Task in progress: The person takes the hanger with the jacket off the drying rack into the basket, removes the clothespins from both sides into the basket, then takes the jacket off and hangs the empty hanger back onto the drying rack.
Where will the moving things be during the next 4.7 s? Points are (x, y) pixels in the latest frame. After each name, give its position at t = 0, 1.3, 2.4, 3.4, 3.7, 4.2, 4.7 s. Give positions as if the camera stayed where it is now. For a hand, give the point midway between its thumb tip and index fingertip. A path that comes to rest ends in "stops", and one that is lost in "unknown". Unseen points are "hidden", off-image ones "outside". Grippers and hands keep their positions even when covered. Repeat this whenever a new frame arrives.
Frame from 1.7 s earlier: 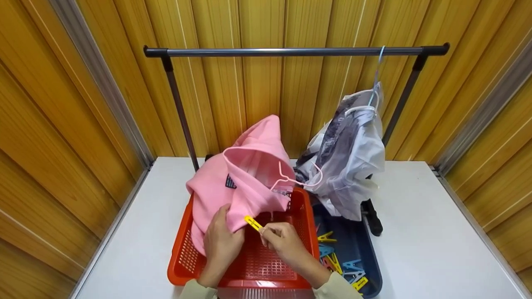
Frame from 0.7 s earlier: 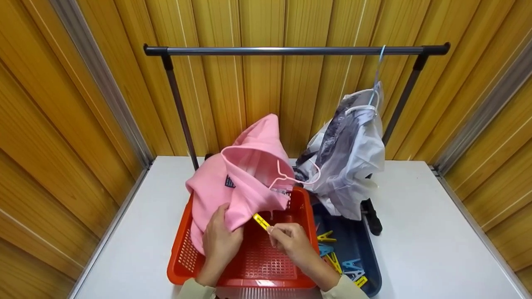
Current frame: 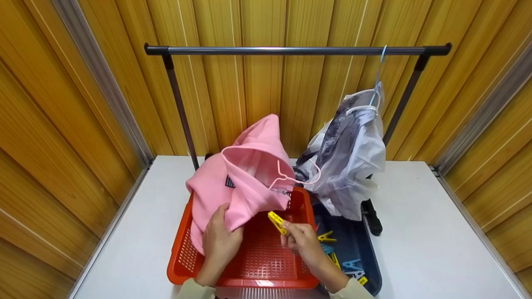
yellow clothespin: (277, 222) (305, 218) (324, 229) (325, 249) hidden hidden hidden
left hand: (240, 215) (239, 215) (236, 216) (236, 215) (236, 216) (232, 215) (229, 216)
right hand: (288, 236) (314, 233) (329, 242) (329, 262) (331, 259) (331, 243) (328, 232)

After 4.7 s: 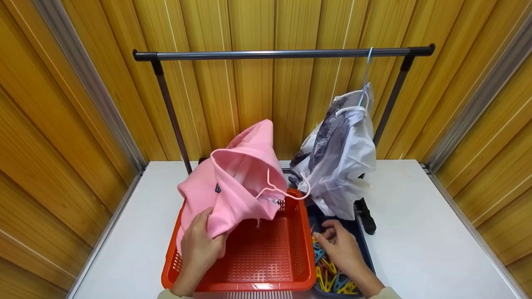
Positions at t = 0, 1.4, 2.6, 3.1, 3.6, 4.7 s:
pink wire hanger: (274, 189) (279, 208) (279, 207) (279, 204) (282, 198) (289, 195)
left hand: (223, 220) (221, 225) (221, 225) (219, 227) (212, 231) (202, 236)
right hand: (322, 233) (296, 219) (296, 216) (293, 211) (300, 209) (310, 206)

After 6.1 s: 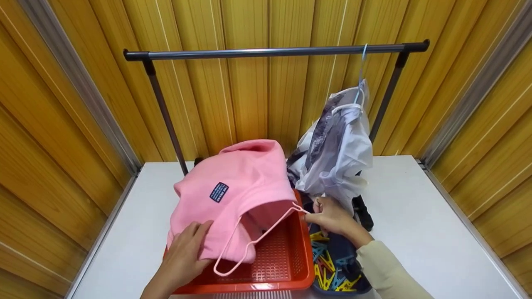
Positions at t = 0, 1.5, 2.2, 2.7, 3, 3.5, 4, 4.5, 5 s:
pink wire hanger: (293, 208) (331, 206) (359, 187) (331, 195) (313, 197) (302, 200) (294, 206) (290, 202) (280, 187)
left hand: (216, 241) (208, 238) (207, 241) (213, 248) (222, 250) (229, 228) (237, 225) (236, 222) (229, 219)
right hand: (314, 219) (340, 236) (358, 222) (336, 223) (326, 218) (324, 219) (317, 222) (309, 211) (310, 212)

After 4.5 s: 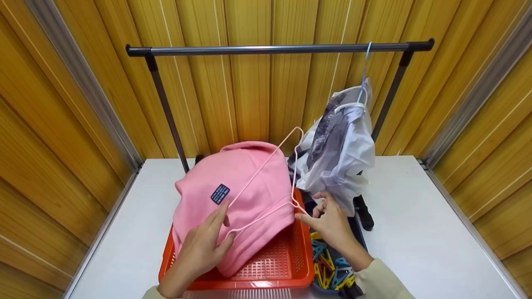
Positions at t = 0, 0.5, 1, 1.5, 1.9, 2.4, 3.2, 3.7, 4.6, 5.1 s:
pink wire hanger: (291, 200) (281, 185) (258, 145) (239, 134) (232, 119) (223, 104) (219, 89) (216, 85) (219, 90) (218, 90)
left hand: (236, 219) (230, 217) (224, 206) (219, 212) (214, 200) (209, 187) (208, 167) (212, 160) (212, 158) (204, 168)
right hand: (309, 210) (311, 211) (311, 220) (311, 223) (311, 225) (311, 226) (311, 226) (312, 226) (310, 224) (305, 219)

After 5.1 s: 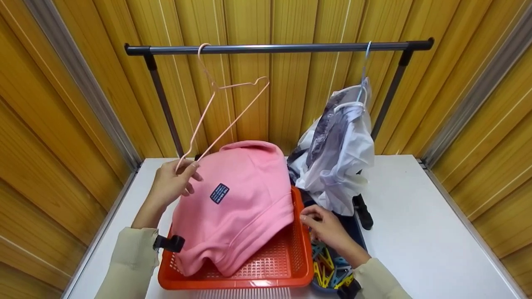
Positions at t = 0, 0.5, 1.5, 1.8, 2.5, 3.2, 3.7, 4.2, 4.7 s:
pink jacket: (232, 203) (232, 203) (232, 203) (232, 203) (231, 204) (232, 202) (229, 195) stops
left hand: (203, 168) (201, 185) (202, 197) (207, 207) (212, 213) (226, 225) (250, 223) (265, 225) (245, 243)
right hand: (305, 218) (297, 210) (281, 204) (283, 200) (276, 216) (278, 193) (278, 177) (272, 176) (283, 174)

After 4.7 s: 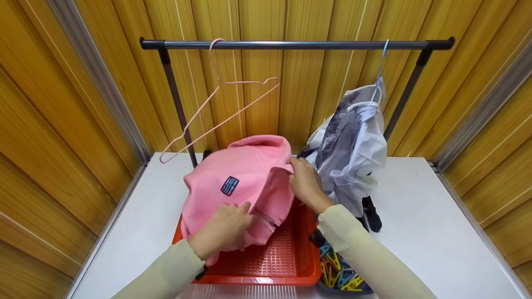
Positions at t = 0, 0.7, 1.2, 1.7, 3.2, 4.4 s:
pink jacket: (238, 190) (243, 183) (237, 181) (239, 182) (237, 188) (239, 172)
left hand: (252, 240) (232, 229) (215, 196) (215, 186) (267, 183) (260, 144)
right hand: (293, 172) (312, 161) (301, 157) (289, 167) (274, 171) (280, 172)

